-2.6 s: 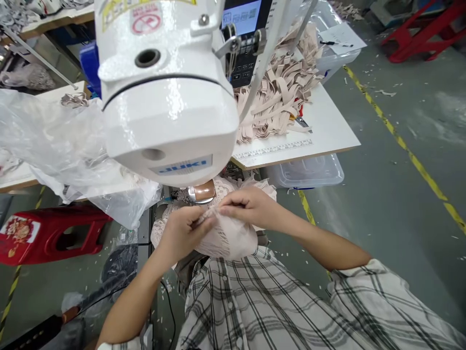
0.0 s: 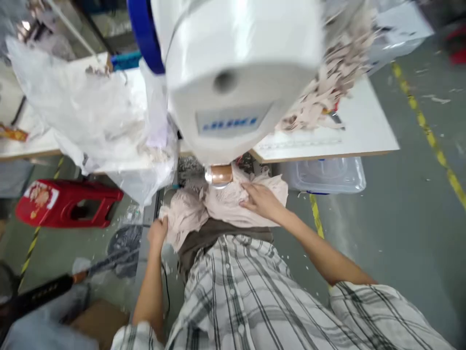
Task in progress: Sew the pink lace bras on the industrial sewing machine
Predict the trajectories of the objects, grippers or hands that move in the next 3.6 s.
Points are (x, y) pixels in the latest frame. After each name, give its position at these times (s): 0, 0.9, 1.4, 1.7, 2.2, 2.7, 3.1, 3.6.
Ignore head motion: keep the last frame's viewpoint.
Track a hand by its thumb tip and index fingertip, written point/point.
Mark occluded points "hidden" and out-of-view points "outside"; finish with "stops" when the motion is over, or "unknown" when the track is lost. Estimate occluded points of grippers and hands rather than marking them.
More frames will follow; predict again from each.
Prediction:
pink lace bra: (240, 202) (299, 191) hidden hidden hidden hidden hidden hidden
pink lace bra: (182, 216) (280, 240) (241, 206) (236, 193) (232, 194) (242, 196) (255, 201) (239, 203)
right hand: (238, 203)/(239, 187) (282, 275)/(291, 252) (237, 186)/(252, 196) (228, 169)/(244, 180) (235, 191)/(225, 178) (254, 205)/(253, 216) (277, 214)/(269, 223) (245, 202)/(255, 213)

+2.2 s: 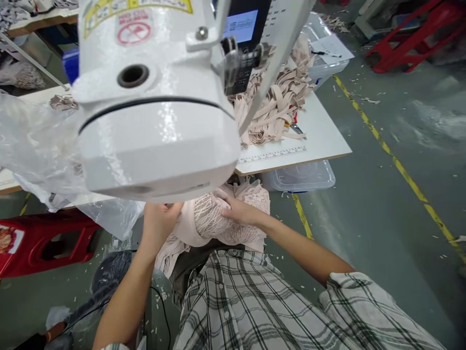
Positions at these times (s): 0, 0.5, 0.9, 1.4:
pink lace bra: (215, 218) (225, 218) (237, 224) (221, 231)
left hand: (182, 199)/(170, 213) (182, 198)/(177, 210) (207, 230)/(204, 216) (218, 234)/(201, 243)
right hand: (218, 213)/(209, 196) (239, 224)/(241, 233) (259, 236)/(254, 244) (227, 228)/(240, 236)

